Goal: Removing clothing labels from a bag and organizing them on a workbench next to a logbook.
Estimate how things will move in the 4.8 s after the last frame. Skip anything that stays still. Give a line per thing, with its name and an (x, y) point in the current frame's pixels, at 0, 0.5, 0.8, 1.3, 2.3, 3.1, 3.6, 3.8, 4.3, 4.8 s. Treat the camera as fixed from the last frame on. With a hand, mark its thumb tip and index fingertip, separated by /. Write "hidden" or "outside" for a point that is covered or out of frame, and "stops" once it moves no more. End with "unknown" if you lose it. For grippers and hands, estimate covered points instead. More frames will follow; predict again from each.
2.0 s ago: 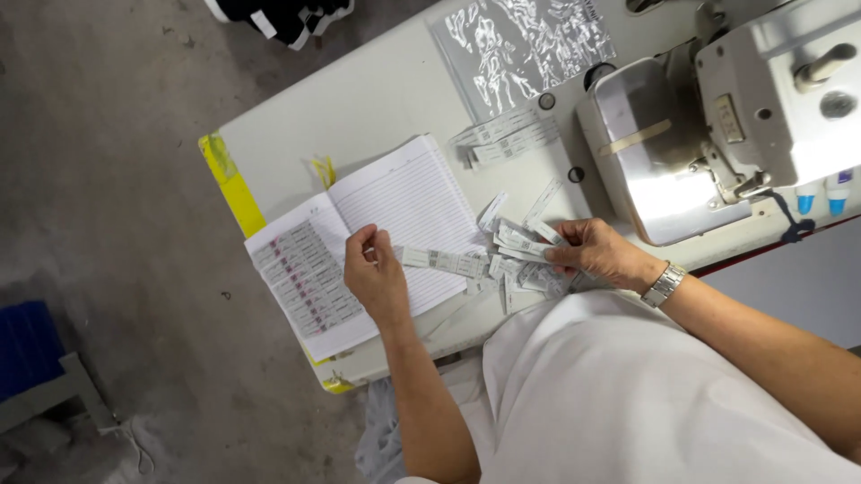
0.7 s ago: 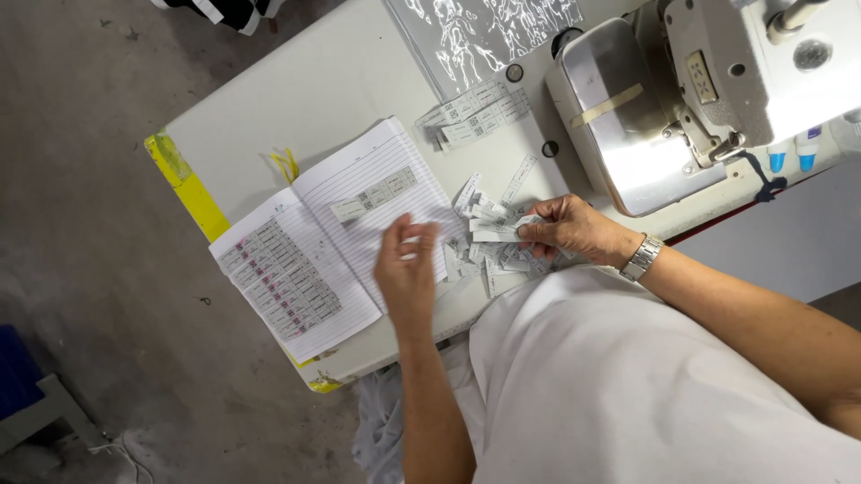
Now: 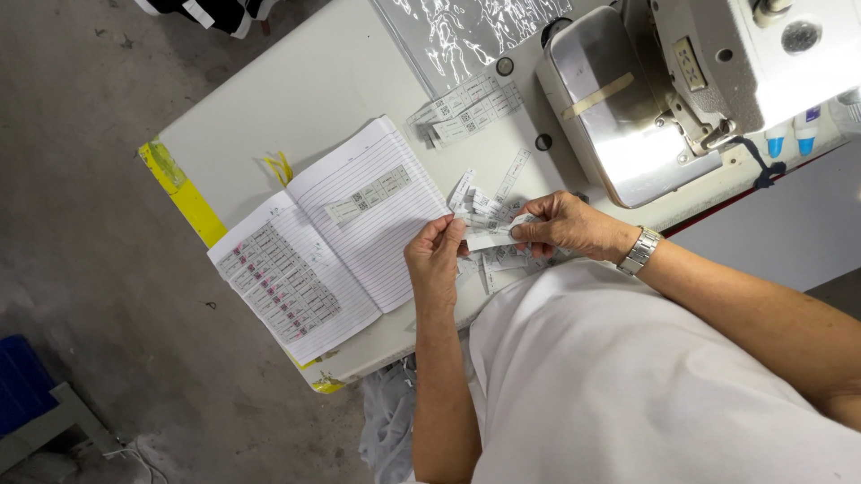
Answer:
white printed label strip: (487, 226) (476, 223) (475, 223) (458, 215) (378, 215) stops
white printed label strip: hidden (485, 238) (485, 238) (489, 235) (499, 241) (472, 96) (458, 98) stops
white printed label strip: hidden (520, 211) (521, 209) (522, 209) (538, 218) (534, 205) (532, 191) (530, 192) (526, 195) (515, 186)
left hand: (460, 221)/(460, 217) (441, 219)/(442, 217) (440, 219)/(440, 216) (419, 219)/(420, 217) (480, 246)/(480, 238) (457, 125)/(454, 118) (463, 214)/(437, 188) (482, 241)/(459, 199) (486, 239)/(482, 216) (461, 232)/(463, 225)
right hand: (516, 232)/(513, 238) (516, 230)/(523, 237) (517, 230)/(522, 236) (518, 230)/(524, 235) (521, 235)/(517, 237) (526, 227)/(532, 232) (522, 216)/(526, 221) (519, 218)/(522, 222) (516, 222)/(519, 225) (525, 206)/(520, 213)

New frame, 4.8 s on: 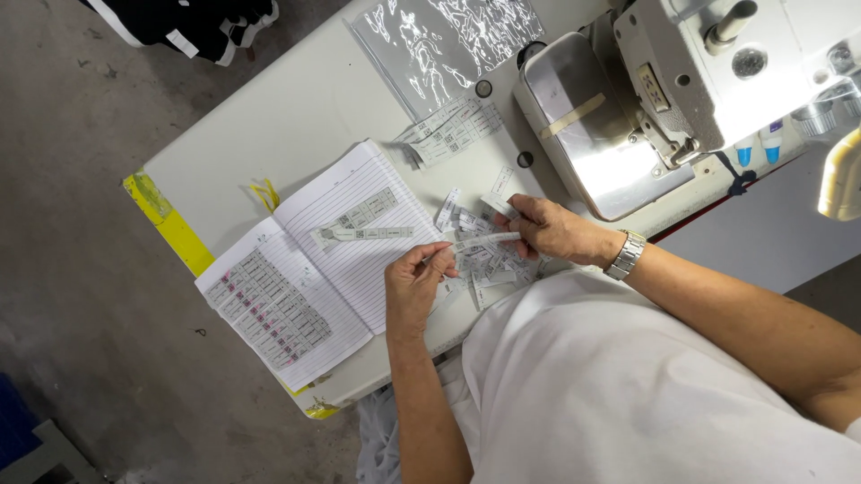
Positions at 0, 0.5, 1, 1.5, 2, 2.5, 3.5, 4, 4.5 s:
white printed label strip: (484, 241) (455, 246) (460, 257) (461, 257) (459, 233) (437, 132) stops
white printed label strip: (500, 206) (450, 139) (456, 148) stops
white printed label strip: (499, 186) (499, 186) (499, 186) (499, 186) (499, 186) (499, 186) (510, 196) (517, 249) (499, 243)
left hand: (450, 252)/(451, 245) (429, 257)/(435, 252) (441, 259)/(450, 254) (439, 253)/(448, 251) (428, 229)/(437, 227) (401, 154)/(393, 142) (502, 211)/(498, 208) (503, 253)/(496, 238) (474, 241)/(476, 235)
right hand: (511, 224)/(506, 231) (467, 143)/(462, 146) (460, 259)/(446, 234) (478, 263)/(474, 257) (491, 240)/(485, 224) (541, 261)/(532, 248) (551, 259)/(545, 253) (536, 236)/(531, 241) (536, 227)/(533, 233)

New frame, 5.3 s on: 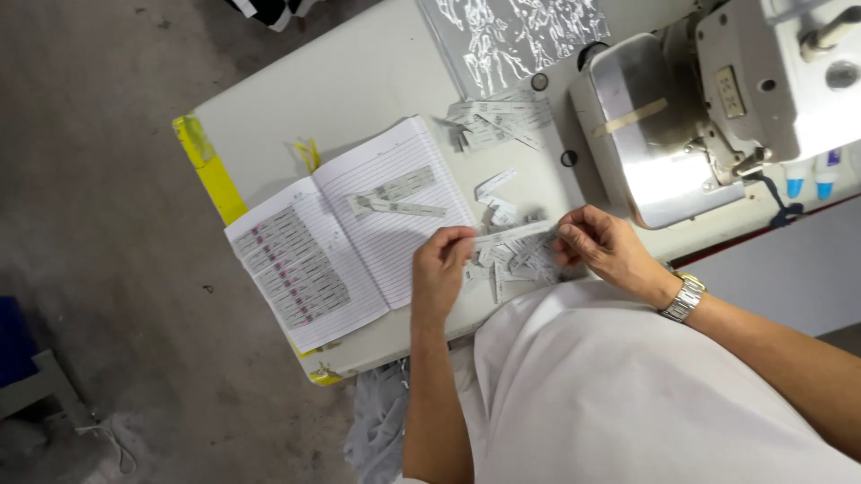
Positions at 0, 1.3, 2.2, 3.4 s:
white printed label strip: (514, 233) (388, 215) stops
white printed label strip: (495, 183) (525, 184) (519, 201) (512, 196)
left hand: (466, 239)/(471, 233) (507, 194)/(499, 190) (516, 221)/(507, 210) (467, 208)/(470, 209)
right hand: (568, 228)/(563, 231) (552, 219)/(549, 194) (550, 187)/(541, 194) (551, 185)/(545, 192)

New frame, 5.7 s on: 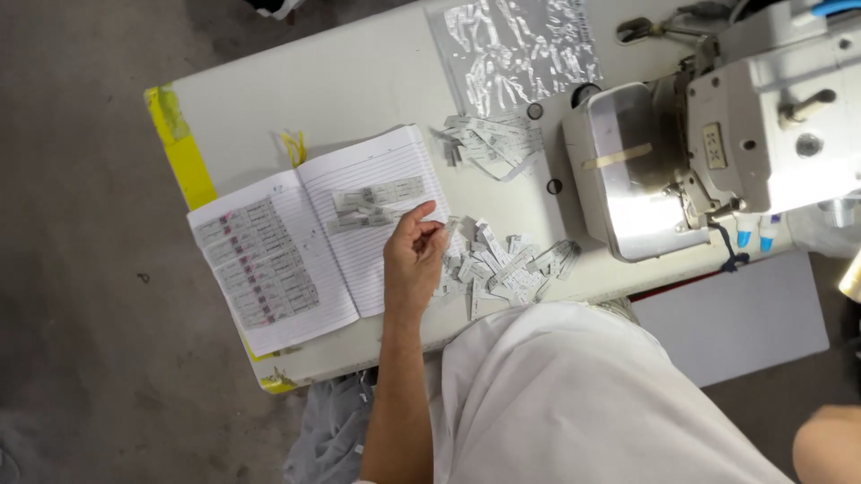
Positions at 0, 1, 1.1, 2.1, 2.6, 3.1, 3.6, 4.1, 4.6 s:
white printed label strip: hidden (524, 236) (521, 235) (510, 224) (500, 118) stops
left hand: (442, 231)/(432, 206) (496, 247)/(502, 246) (493, 245)/(498, 245) (474, 219)/(480, 223) (465, 161)/(451, 148) (493, 240)/(496, 238) (492, 245)/(494, 236) (486, 252)/(485, 247) (472, 233)/(469, 231)
right hand: (774, 420)/(763, 396) (557, 223)/(552, 219) (556, 223)/(551, 219) (554, 223)/(557, 223) (556, 236)/(553, 236) (538, 247)/(535, 242) (509, 261)/(500, 242) (511, 250)/(505, 252) (512, 248)/(507, 253)

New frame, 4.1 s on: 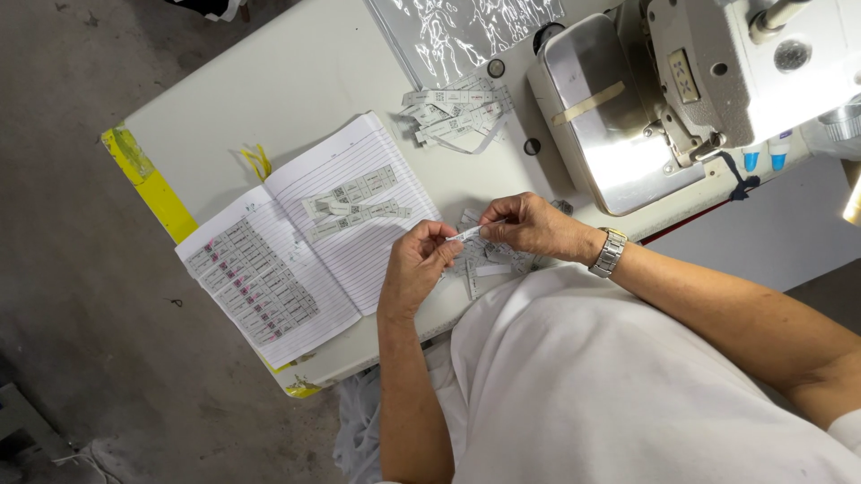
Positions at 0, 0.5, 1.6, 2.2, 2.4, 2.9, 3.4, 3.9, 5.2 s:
white printed label strip: (465, 234) (462, 232) (464, 219) (462, 217) (462, 217) (469, 218) (518, 203) (577, 169) (614, 134)
left hand: (460, 243)/(458, 237) (440, 227)/(437, 225) (425, 223)/(428, 213) (420, 224)/(426, 215) (419, 224)/(425, 215) (421, 222)/(425, 212) (469, 208)/(472, 194) (539, 161)/(537, 146) (598, 106)/(586, 80)
right hand: (484, 236)/(480, 238) (484, 235)/(482, 239) (500, 212)/(503, 220) (503, 206)/(501, 218) (505, 205)/(499, 216) (519, 204)/(508, 214) (584, 197)/(578, 207) (663, 172)/(647, 184) (701, 159)/(683, 170)

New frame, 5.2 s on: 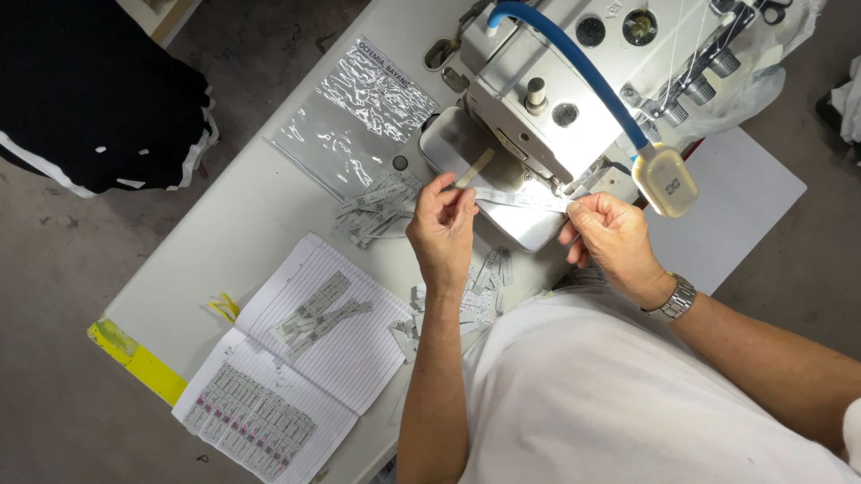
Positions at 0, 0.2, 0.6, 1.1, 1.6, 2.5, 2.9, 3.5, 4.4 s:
white printed label strip: (511, 199) (497, 183) stops
white printed label strip: hidden hidden hidden hidden hidden (426, 311) (398, 322) (409, 304) (442, 261)
left hand: (470, 193)/(456, 175) (469, 171)/(450, 149) (457, 159)/(432, 137) (469, 302)/(454, 292) (454, 302)/(450, 298) (426, 319)/(422, 304) (404, 316)/(407, 314) (391, 312)/(406, 300) (433, 307)/(432, 305)
right hand: (575, 207)/(567, 218) (571, 207)/(562, 221) (552, 243)/(548, 260) (522, 297)/(516, 293) (505, 290)/(502, 288) (477, 311)/(476, 312) (428, 324)/(412, 300) (434, 301)/(434, 306) (436, 291)/(436, 297)

